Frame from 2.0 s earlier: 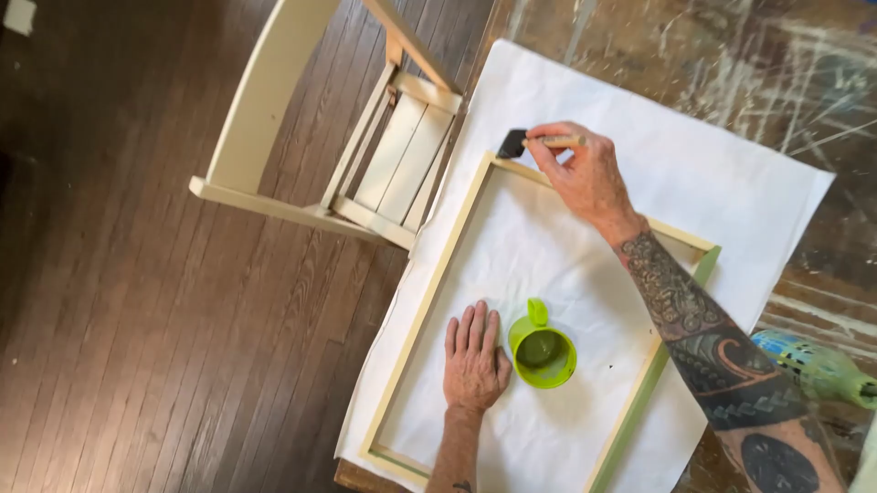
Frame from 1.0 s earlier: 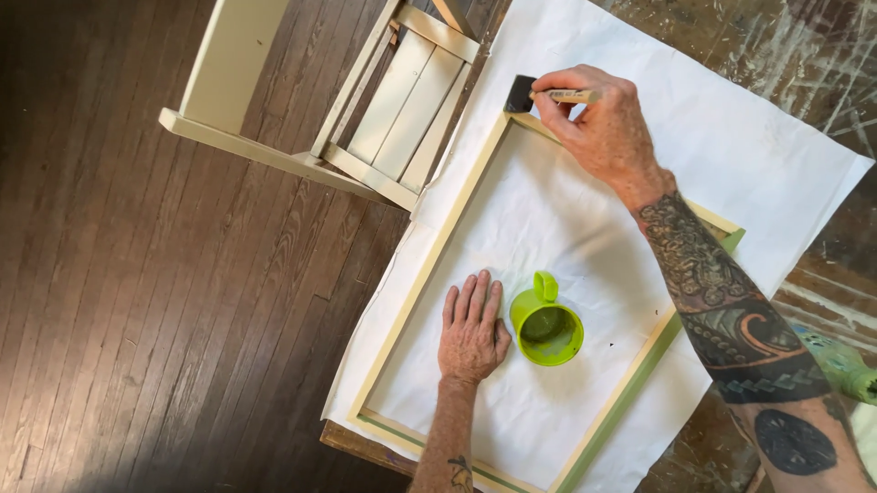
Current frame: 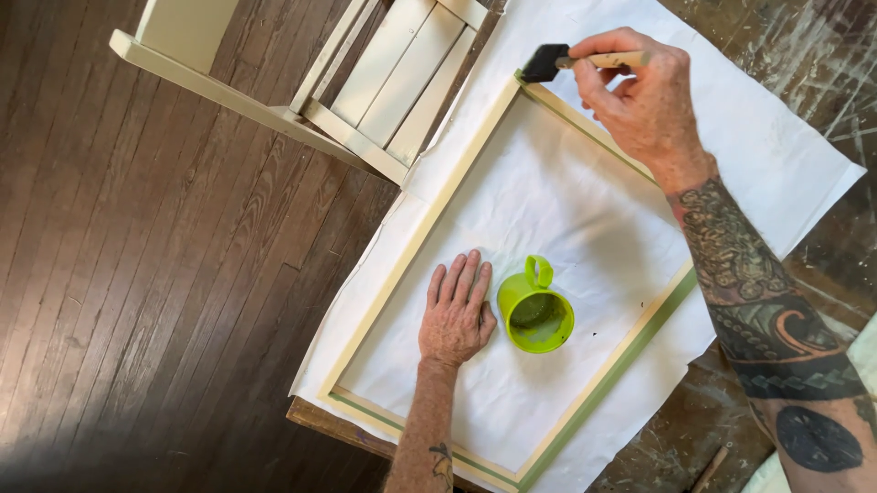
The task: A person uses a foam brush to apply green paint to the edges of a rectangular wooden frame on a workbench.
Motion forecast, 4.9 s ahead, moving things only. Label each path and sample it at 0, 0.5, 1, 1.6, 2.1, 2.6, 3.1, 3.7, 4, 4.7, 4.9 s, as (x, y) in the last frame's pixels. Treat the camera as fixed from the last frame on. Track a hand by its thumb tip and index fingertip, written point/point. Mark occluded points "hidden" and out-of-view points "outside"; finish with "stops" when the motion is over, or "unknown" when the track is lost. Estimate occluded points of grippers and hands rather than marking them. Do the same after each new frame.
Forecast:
black foam brush with wooden handle: (578, 62) (566, 65) (596, 89) (637, 106) (604, 106) (740, 198) (754, 202) (756, 200) (756, 198) stops
right hand: (584, 62)/(572, 64) (571, 64)/(560, 65) (600, 93)/(586, 85) (633, 105)/(624, 103) (610, 111)/(598, 102) (740, 207)/(727, 192) (743, 203)/(779, 213) (744, 200)/(769, 204) (747, 198)/(768, 200) (745, 197)/(775, 200) (750, 186)/(764, 193)

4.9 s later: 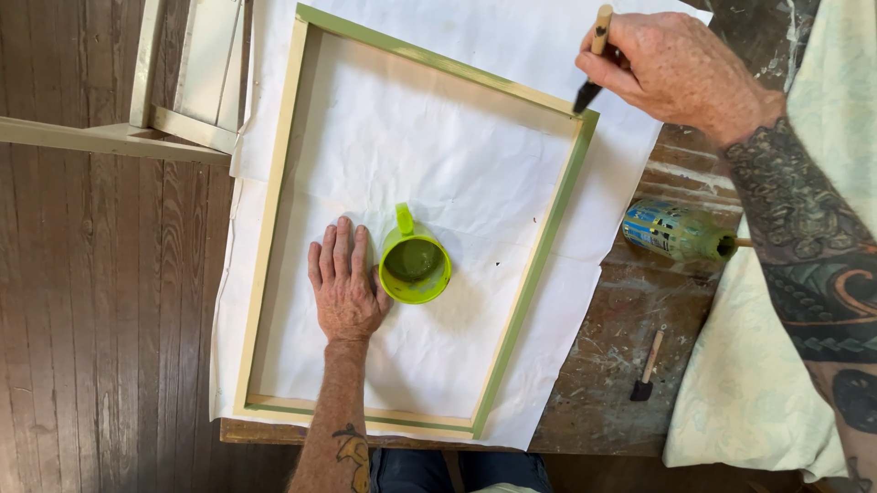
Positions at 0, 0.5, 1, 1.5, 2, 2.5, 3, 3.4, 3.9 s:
black foam brush with wooden handle: (593, 63) (578, 66) (514, 49) (565, 72) (516, 55) (602, 81) (439, 26) (455, 31) (495, 44)
right hand: (584, 59)/(603, 63) (566, 68)/(587, 62) (503, 55)/(523, 52) (564, 79)/(559, 71) (508, 57)/(512, 55) (598, 76)/(603, 81) (429, 23)/(453, 26) (440, 33)/(480, 31) (484, 53)/(510, 50)

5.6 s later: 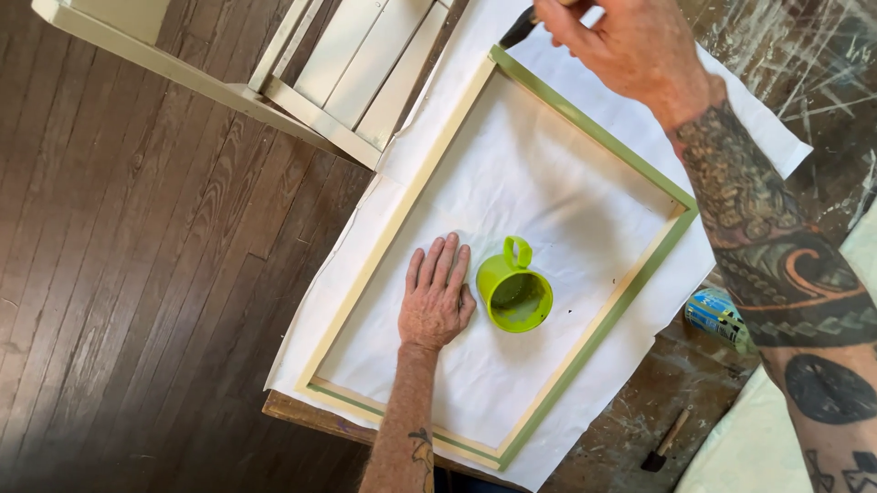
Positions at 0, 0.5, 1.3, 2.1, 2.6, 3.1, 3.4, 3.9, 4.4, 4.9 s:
black foam brush with wooden handle: hidden (550, 36) (611, 91) (590, 94) (653, 132) (563, 51) (678, 151) (609, 89) (751, 163) (698, 139)

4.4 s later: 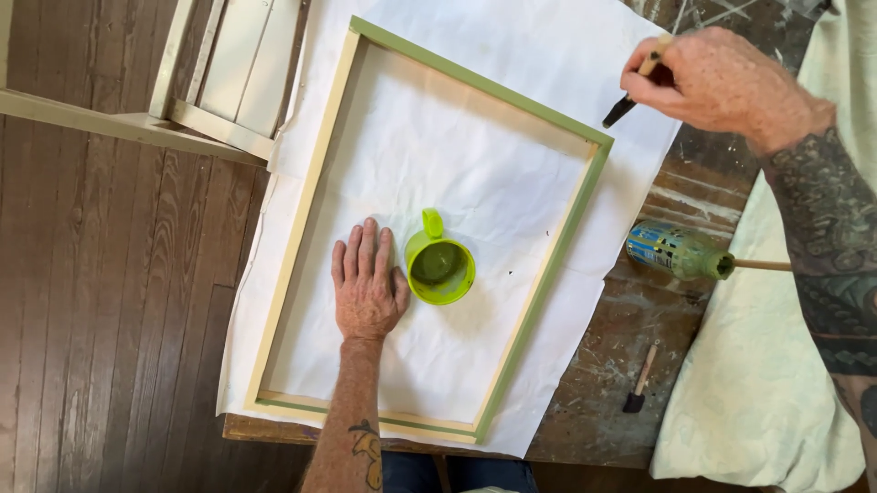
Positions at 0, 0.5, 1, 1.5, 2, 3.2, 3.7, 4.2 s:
black foam brush with wooden handle: (639, 82) (583, 68) (485, 42) (538, 59) (593, 78) (669, 184) (457, 256) (464, 274)
left hand: (394, 271)/(386, 231) (392, 271)/(386, 231) (396, 269)/(386, 229) (400, 269)/(390, 229) (397, 267)/(386, 228) (396, 267)/(384, 229) (405, 286)/(382, 219) (434, 290)/(413, 214)
right hand: (627, 78)/(641, 86) (578, 71)/(588, 73) (472, 37)/(523, 40) unknown

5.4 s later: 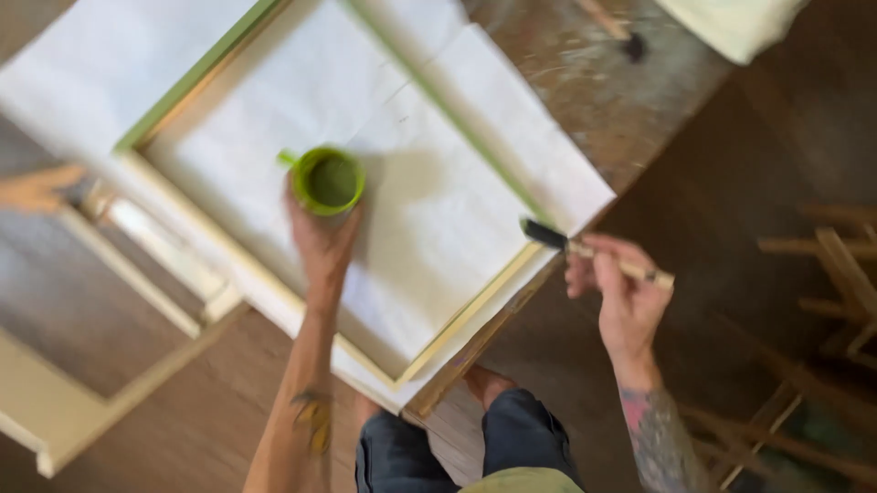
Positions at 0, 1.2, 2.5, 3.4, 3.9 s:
black foam brush with wooden handle: (589, 252) (559, 296) (564, 273) (575, 254) (567, 267)
left hand: (363, 201)/(295, 168) (413, 238)/(428, 217) stops
right hand: (598, 245)/(586, 239) (557, 293)/(559, 285) (563, 272)/(563, 263) (571, 259)/(573, 247) (568, 265)/(567, 257)

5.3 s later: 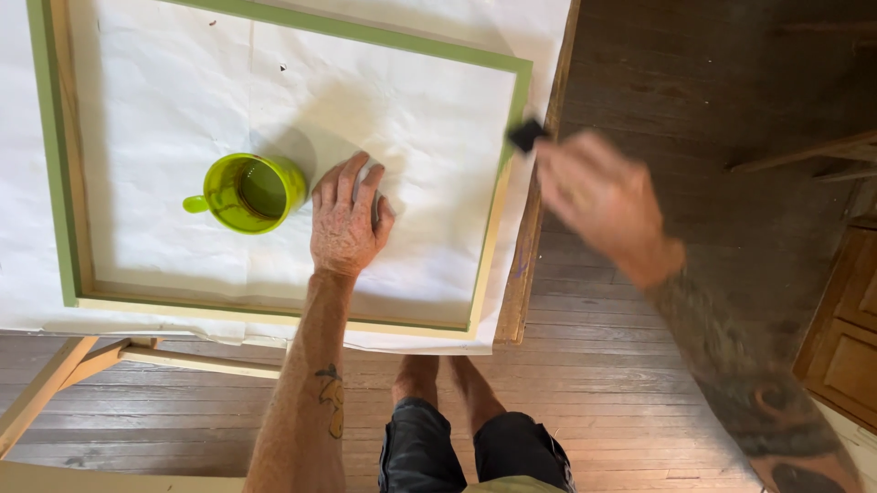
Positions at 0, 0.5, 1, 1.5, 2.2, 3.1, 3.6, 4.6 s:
black foam brush with wooden handle: (545, 153) (536, 199) (525, 249) (528, 278) (547, 197) (522, 340) (518, 337) (524, 304)
left hand: (384, 197)/(381, 166) (385, 199)/(381, 168) (381, 199)/(380, 169) (432, 447)/(436, 435) outside outside outside outside
right hand: (539, 175)/(531, 162) (533, 221)/(528, 211) (527, 259)/(517, 246) (534, 287)/(524, 276) (543, 210)/(538, 188) (521, 343)/(511, 332) (515, 353)/(503, 334) (522, 322)/(512, 304)

